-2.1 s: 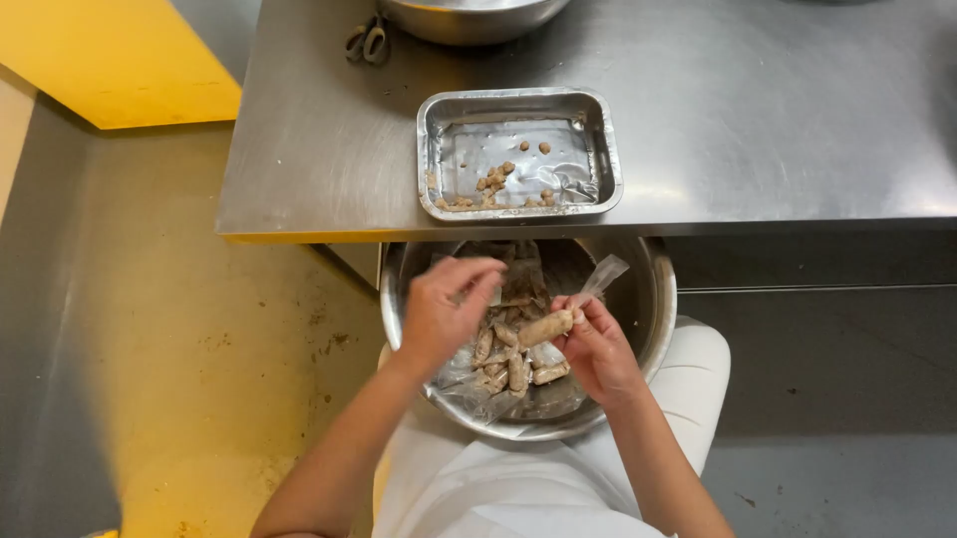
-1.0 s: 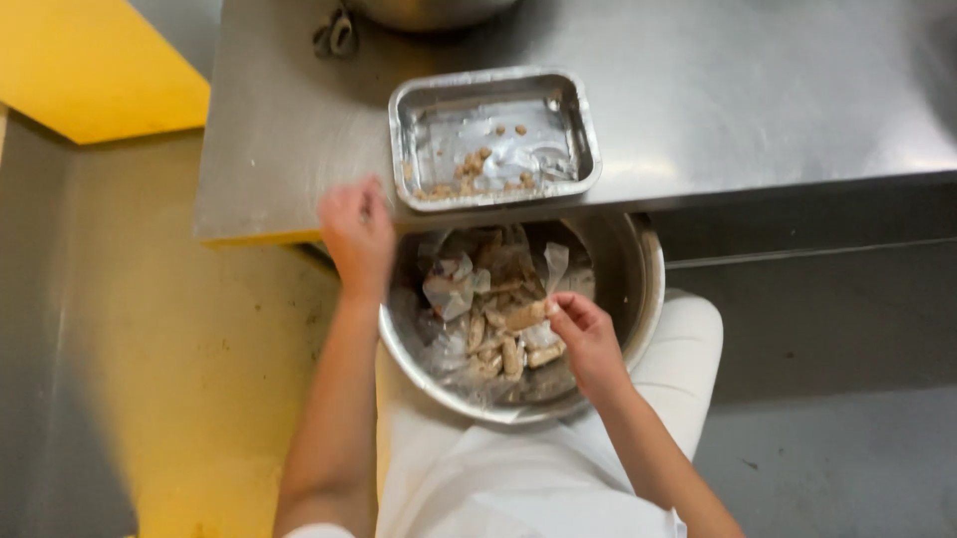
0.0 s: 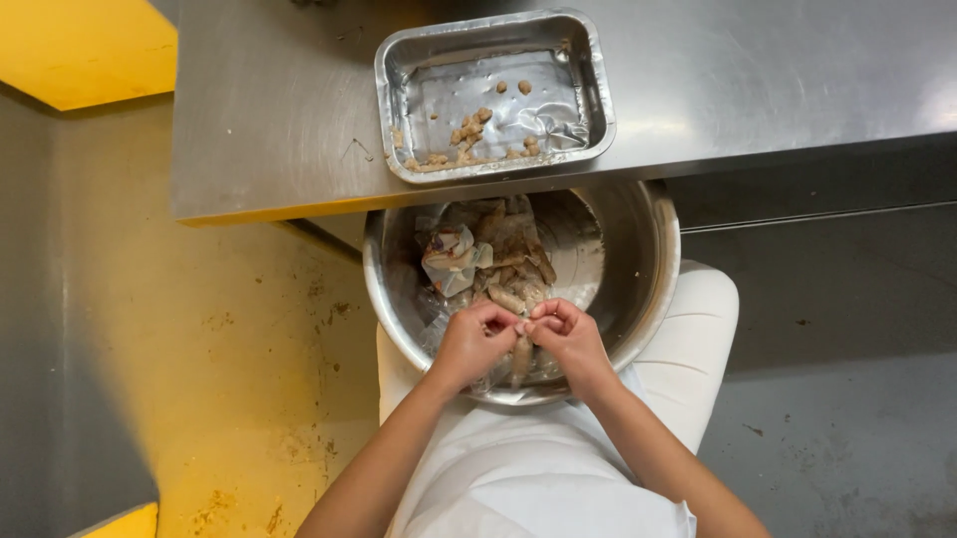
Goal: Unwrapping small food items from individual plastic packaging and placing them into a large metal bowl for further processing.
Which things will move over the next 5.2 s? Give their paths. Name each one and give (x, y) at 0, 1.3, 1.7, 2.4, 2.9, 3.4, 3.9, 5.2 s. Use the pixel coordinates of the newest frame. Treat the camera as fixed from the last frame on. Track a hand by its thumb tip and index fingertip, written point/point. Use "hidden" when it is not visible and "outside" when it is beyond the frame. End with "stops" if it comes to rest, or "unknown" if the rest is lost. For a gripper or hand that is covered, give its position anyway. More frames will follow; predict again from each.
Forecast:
white patterned cloth: (453, 257) (474, 294) (451, 288) stops
small sausage in clear casing: (522, 356) (495, 331) hidden hidden hidden hidden hidden hidden
small sausage in clear casing: hidden hidden hidden (532, 313) (521, 328) (528, 334) (523, 301) (525, 306)
left hand: (519, 331)/(519, 324) (473, 293)/(473, 296) (480, 238)/(485, 205) (521, 254)/(534, 257) (475, 243)/(489, 265) (382, 163)/(370, 159) (391, 201)/(397, 198) (464, 266)/(469, 258)
right hand: (524, 327)/(532, 314) (490, 326)/(487, 332) (535, 259)/(532, 251) (524, 278)/(513, 286) (515, 301)/(505, 321) (522, 309)/(513, 316) (548, 272)/(543, 265) (544, 281)/(539, 280)

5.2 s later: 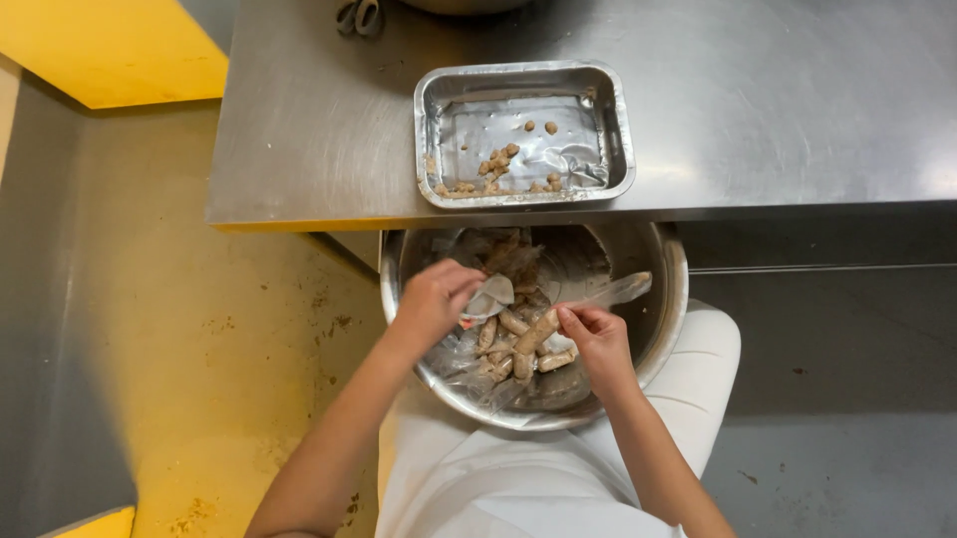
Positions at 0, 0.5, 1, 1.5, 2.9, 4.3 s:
white patterned cloth: (486, 297) (486, 297) (486, 297) (486, 297) (486, 297) (460, 299)
small sausage in clear casing: (537, 332) (542, 356) (551, 339) (561, 357) (545, 359) (545, 365)
left hand: (480, 288)/(485, 282) (546, 335)/(548, 343) (472, 235)/(466, 218) (554, 343)/(539, 340) (531, 327)/(536, 319) (512, 288)/(517, 280)
right hand: (557, 308)/(552, 308) (558, 312)/(548, 319) (547, 326)/(536, 332) (550, 351)/(551, 357) (531, 350)/(526, 343) (548, 334)/(538, 332)

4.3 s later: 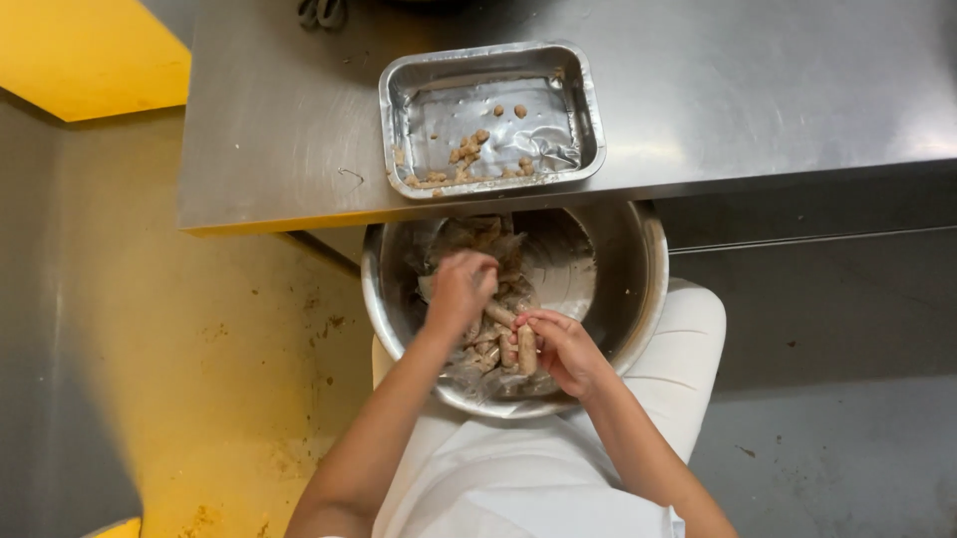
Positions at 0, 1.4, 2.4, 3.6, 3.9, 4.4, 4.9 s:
white patterned cloth: (432, 287) (455, 302) stops
small sausage in clear casing: hidden (512, 272) (507, 356) (528, 325) (539, 328) (538, 352) (527, 348)
left hand: (491, 275)/(496, 266) (504, 321)/(500, 317) (420, 223)/(422, 229) (534, 308)/(544, 305) (352, 170)/(353, 166) (514, 296)/(530, 294) (515, 334)/(513, 326)
right hand: (528, 318)/(518, 317) (513, 278)/(509, 281) (508, 326)/(502, 347) (550, 281)/(542, 280) (556, 288)/(545, 297) (536, 321)/(522, 326) (524, 329)/(524, 341)

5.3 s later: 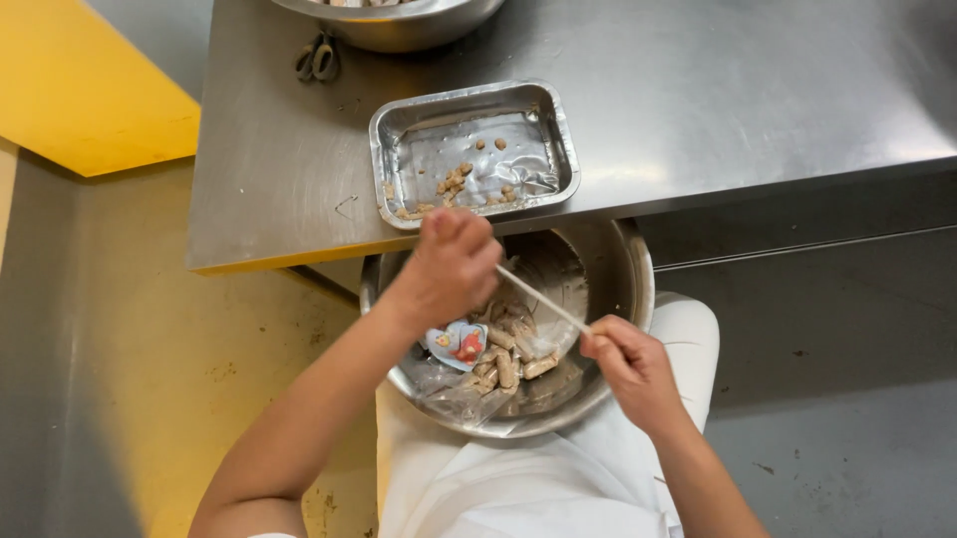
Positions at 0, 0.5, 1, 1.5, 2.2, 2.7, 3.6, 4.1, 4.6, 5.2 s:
white patterned cloth: (455, 338) (455, 338) (455, 338) (455, 338) (455, 338) (439, 313) (441, 313) (426, 312) stops
small sausage in clear casing: (613, 354) (582, 339) (517, 367) (525, 385) (525, 389) (519, 380) (480, 354) hidden hidden hidden
small sausage in clear casing: hidden hidden hidden hidden hidden hidden hidden (538, 360) (506, 372) (515, 365)
left hand: (492, 264)/(485, 263) (416, 287)/(416, 240) (489, 321)/(501, 334) (511, 354)/(509, 354) (510, 367)/(511, 360) (494, 348)/(494, 340) (455, 329)/(425, 293) (478, 263)/(480, 243) (469, 264)/(484, 290) (501, 340)/(508, 319)
right hand: (594, 337)/(583, 355) (559, 324)/(555, 329) (509, 332)/(499, 333) (520, 353)/(516, 352) (524, 369)/(515, 360) (516, 353)/(507, 354) (479, 333)/(468, 333) (540, 336)/(539, 337) (508, 334)/(500, 343) (509, 339)/(502, 348)

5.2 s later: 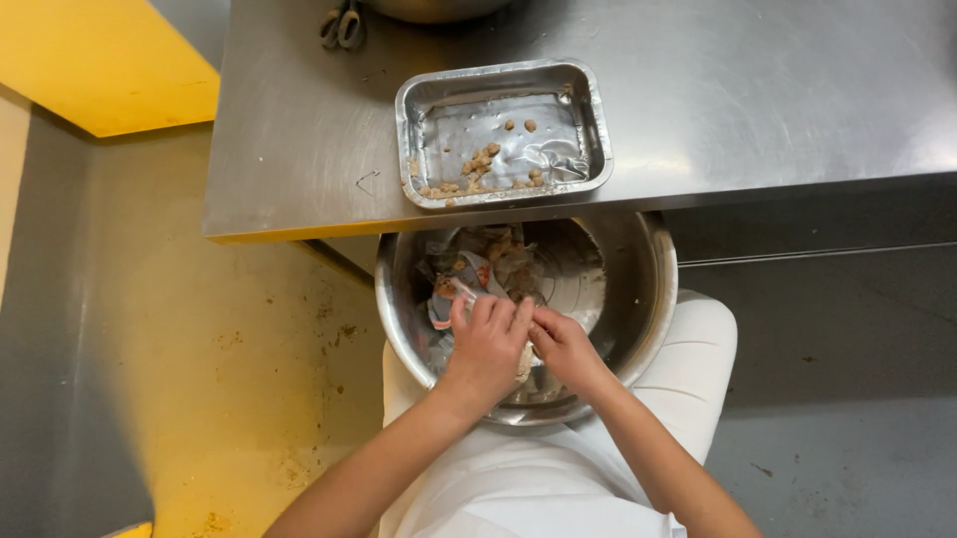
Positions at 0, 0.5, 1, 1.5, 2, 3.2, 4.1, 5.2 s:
small sausage in clear casing: (531, 353) (647, 336) (575, 328) (514, 345) (513, 308) (535, 350) (523, 356) (488, 297)
left hand: (519, 326)/(528, 305) (496, 214)/(496, 215) (470, 296)/(468, 251) (510, 294)/(514, 303) (367, 224)/(381, 218) (529, 326)/(523, 327) (512, 320)/(517, 315) (479, 302)/(496, 297)
right hand: (525, 326)/(518, 334) (632, 325)/(622, 335) (555, 315)/(555, 320) (509, 325)/(507, 320) (542, 295)/(538, 294) (533, 329)/(527, 323) (520, 335)/(509, 337) (530, 297)/(540, 307)

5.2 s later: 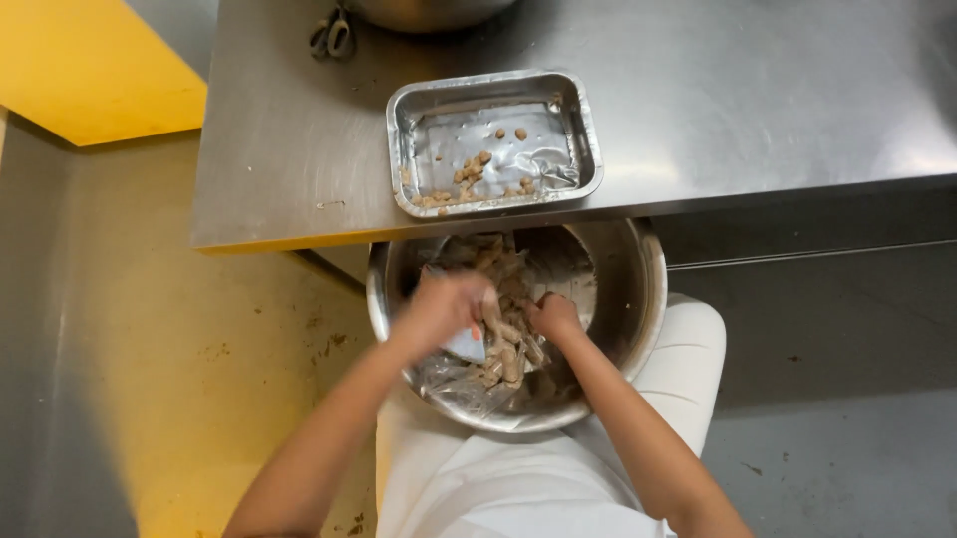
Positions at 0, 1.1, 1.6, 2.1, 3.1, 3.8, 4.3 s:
small sausage in clear casing: (484, 303) (474, 166) (557, 272) (558, 280) hidden hidden hidden
small sausage in clear casing: hidden hidden hidden hidden (528, 318) (517, 369) (528, 355)
left hand: (476, 309)/(493, 304) (469, 162)/(488, 134) (558, 258)/(582, 233) (530, 296)/(564, 318) (486, 141)/(489, 120) (481, 254)/(489, 276) (518, 337)/(534, 304)
right hand: (524, 303)/(535, 313) (518, 322)/(521, 316) (567, 272)/(560, 244) (576, 277)/(571, 251) (516, 302)/(526, 309) (521, 322)/(515, 332) (519, 317)/(504, 327)

